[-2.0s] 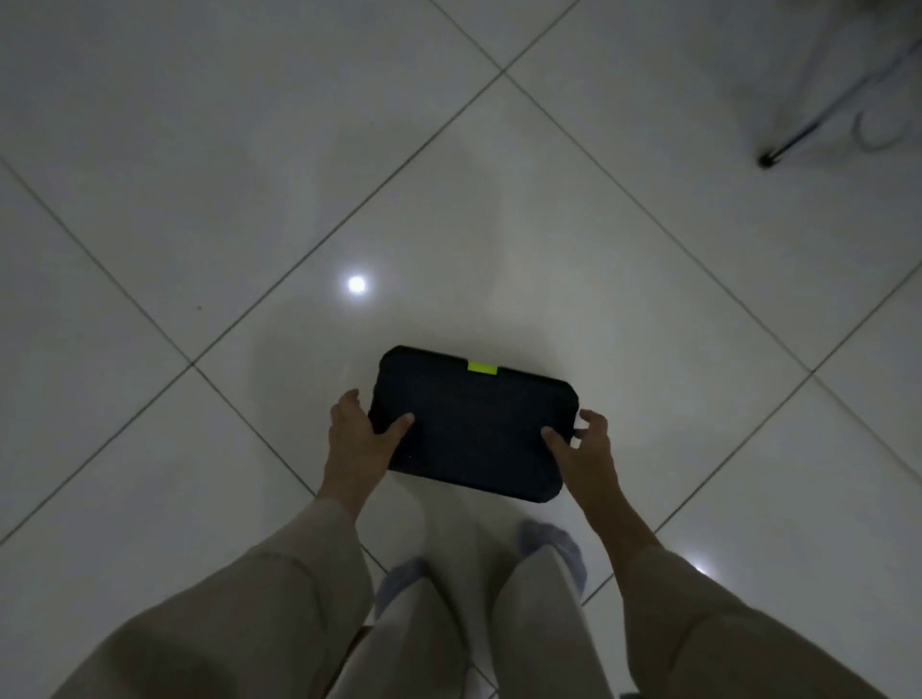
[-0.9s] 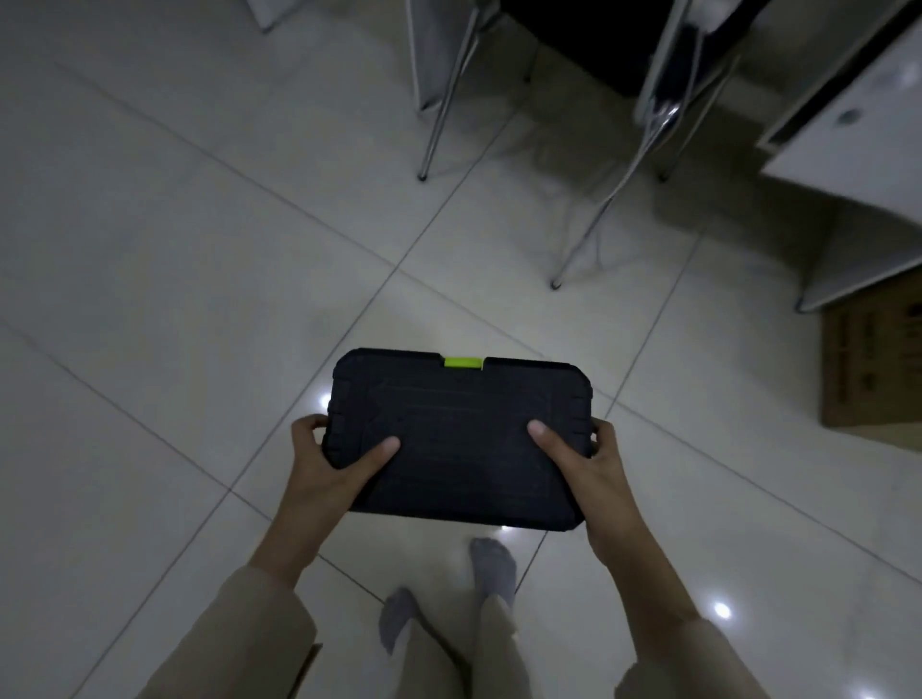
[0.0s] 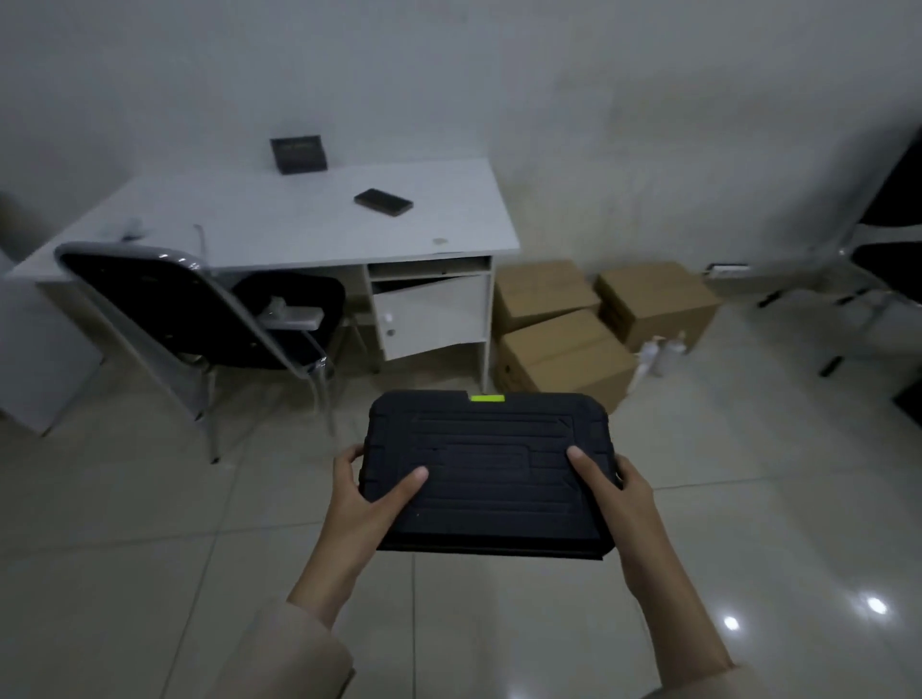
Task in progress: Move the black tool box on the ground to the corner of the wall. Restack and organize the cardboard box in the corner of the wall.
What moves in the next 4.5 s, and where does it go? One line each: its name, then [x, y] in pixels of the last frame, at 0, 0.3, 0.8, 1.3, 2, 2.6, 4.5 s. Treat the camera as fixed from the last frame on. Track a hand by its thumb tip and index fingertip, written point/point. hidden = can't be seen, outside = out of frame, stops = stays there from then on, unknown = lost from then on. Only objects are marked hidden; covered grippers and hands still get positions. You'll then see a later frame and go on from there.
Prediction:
black tool box with green latch: [488, 470] [669, 457] [792, 406] [832, 288] [865, 270] [783, 312] [671, 327]
cardboard box with wide brown tape: [568, 360] [568, 360] [568, 360] [568, 360] [568, 360] [568, 360] [544, 384]
left hand: [435, 465]/[388, 437] [608, 443]/[553, 413] [746, 370]/[691, 352] [772, 254]/[747, 261] [815, 251]/[790, 263] [754, 304]/[730, 311] [574, 351]/[560, 354]
right hand: [586, 449]/[591, 442] [767, 445]/[761, 439] [899, 406]/[895, 409] [908, 292]/[904, 304] [920, 260]/[912, 273] [808, 310]/[807, 320] [624, 341]/[619, 341]

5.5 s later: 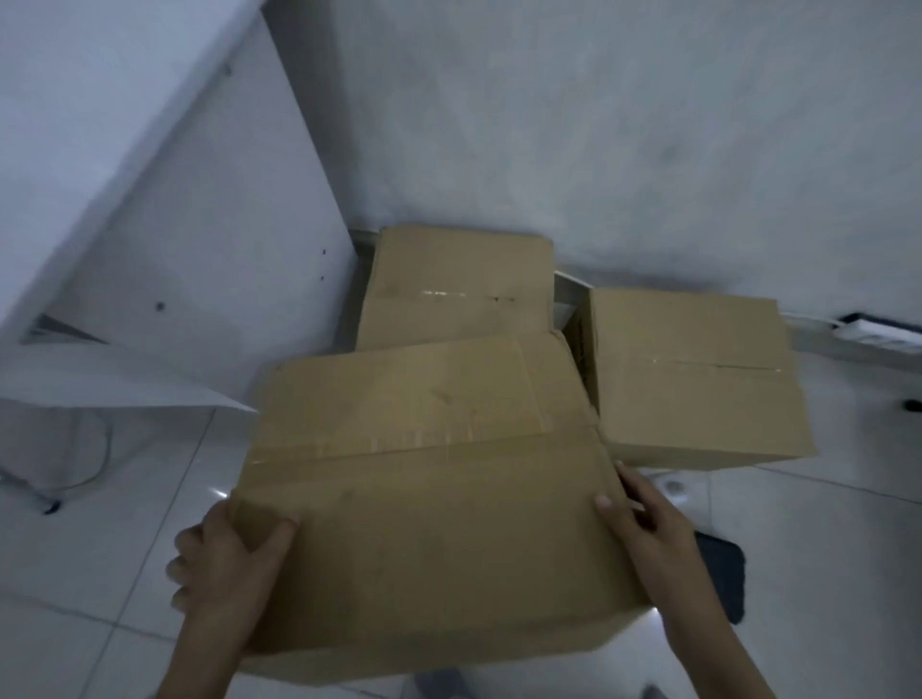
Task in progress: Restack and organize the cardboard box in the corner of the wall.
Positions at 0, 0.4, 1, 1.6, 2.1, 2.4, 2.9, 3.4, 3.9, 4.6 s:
cardboard box with wide brown tape: [432, 497] [481, 291] [486, 226] [458, 202] stops
cardboard box with dented corner: [458, 288] [458, 288] [458, 288] [458, 288] [454, 389] [438, 382] [432, 387] [456, 370] stops
left hand: [294, 511]/[228, 492] [357, 327]/[283, 276] [387, 254]/[341, 208] [320, 309]/[306, 326] [365, 329]/[400, 354] [350, 303]/[382, 334] [351, 303]/[376, 324] [555, 344]/[555, 355] [645, 379]/[628, 378] [654, 365]/[611, 340]
right hand: [597, 489]/[605, 455] [664, 312]/[667, 280] [621, 265]/[631, 238] [656, 279]/[625, 268] [559, 354]/[537, 370] [552, 347]/[513, 361] [556, 325]/[515, 328] [662, 386]/[634, 379] [775, 419]/[780, 409] [799, 418]/[820, 427]

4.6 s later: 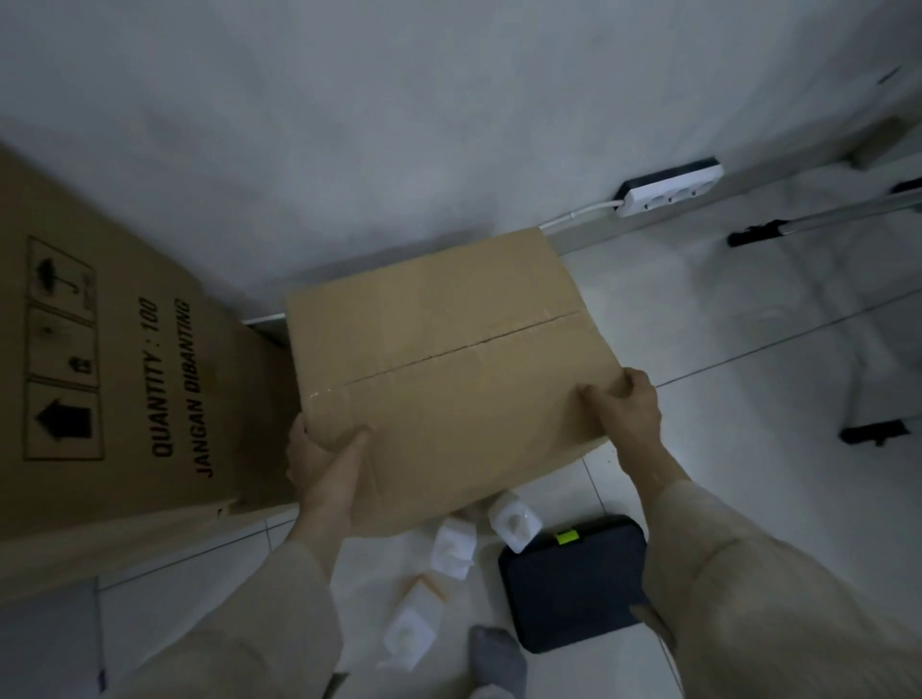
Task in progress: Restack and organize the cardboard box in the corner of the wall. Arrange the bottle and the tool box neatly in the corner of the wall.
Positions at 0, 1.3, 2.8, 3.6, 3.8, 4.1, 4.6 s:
white pump bottle: [514, 522] [514, 522] [514, 522] [514, 522] [514, 522] [514, 522] [491, 478]
white pump bottle: [452, 548] [452, 548] [452, 548] [452, 548] [452, 548] [452, 548] [448, 488]

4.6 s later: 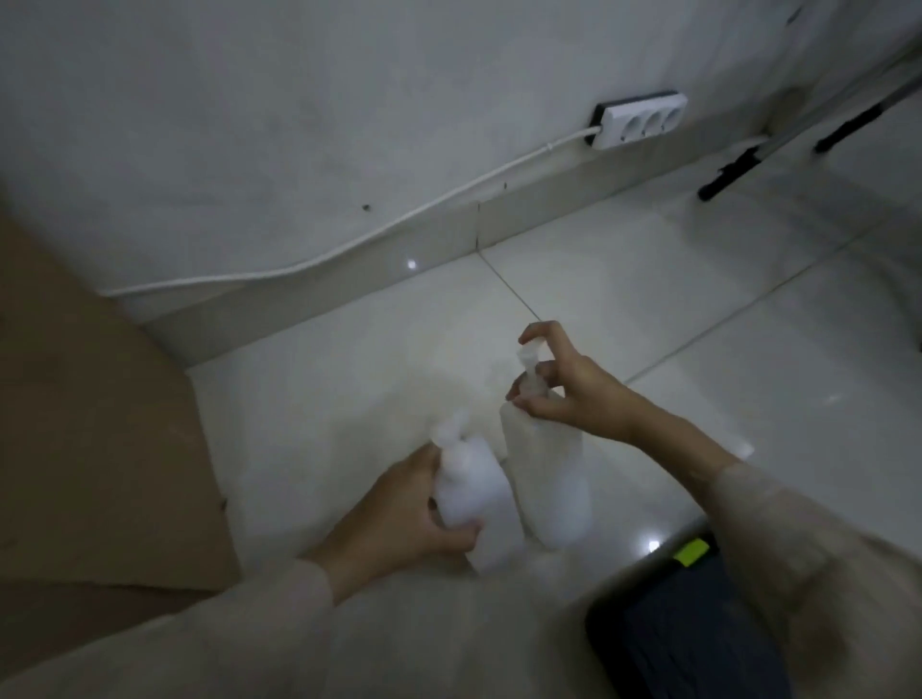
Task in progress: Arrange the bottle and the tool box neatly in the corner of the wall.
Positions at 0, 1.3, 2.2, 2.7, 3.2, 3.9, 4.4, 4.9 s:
white pump bottle: [546, 461] [189, 380] [169, 367] stops
white pump bottle: [477, 499] [226, 427] [196, 444] stops
pump bottle with orange bottom: outside outside outside outside outside [326, 572] [192, 522] [167, 450]
left hand: [482, 530]/[478, 443] [177, 452]/[138, 401] [257, 506]/[152, 466] [388, 642]/[429, 559] outside [309, 560]/[303, 513] [231, 524]/[258, 506] [183, 468]/[213, 463]
right hand: [517, 402]/[522, 350] [156, 462]/[205, 405] [210, 430]/[214, 413] [488, 551]/[452, 534] outside/[464, 693] [332, 570]/[326, 482] [236, 526]/[235, 446] [234, 471]/[243, 396]

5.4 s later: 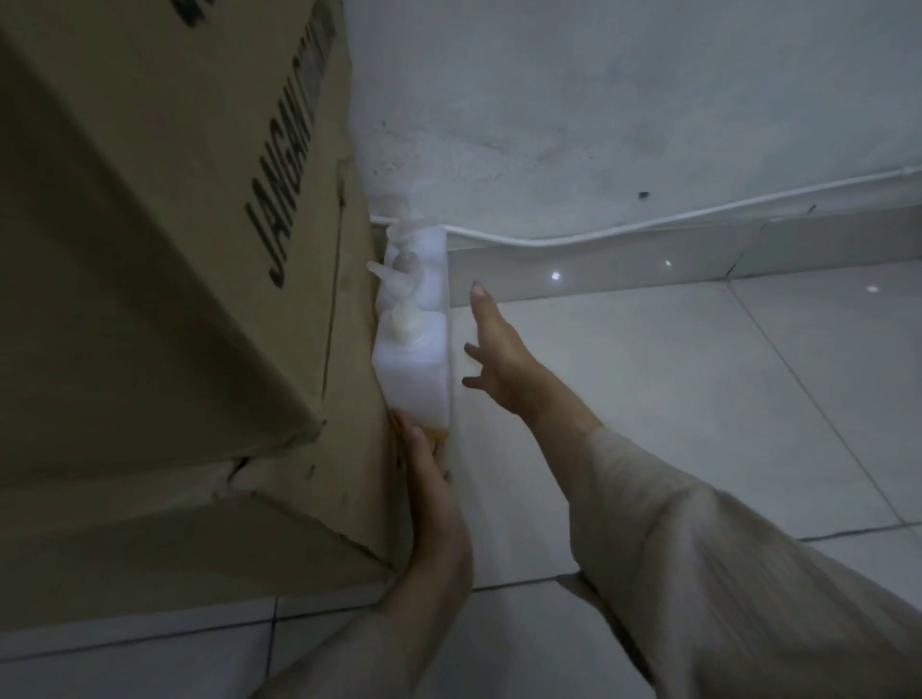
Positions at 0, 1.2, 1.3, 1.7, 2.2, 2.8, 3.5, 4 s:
black tool box with green latch: outside outside outside outside outside [626, 560] [528, 389] [543, 361]
left hand: [413, 422]/[420, 405] outside outside outside outside [524, 497]/[517, 490] [509, 525]/[495, 433] [516, 449]/[498, 385]
right hand: [477, 288]/[476, 289] outside outside outside outside [603, 613]/[677, 500] [543, 483]/[562, 376] [562, 463]/[563, 380]

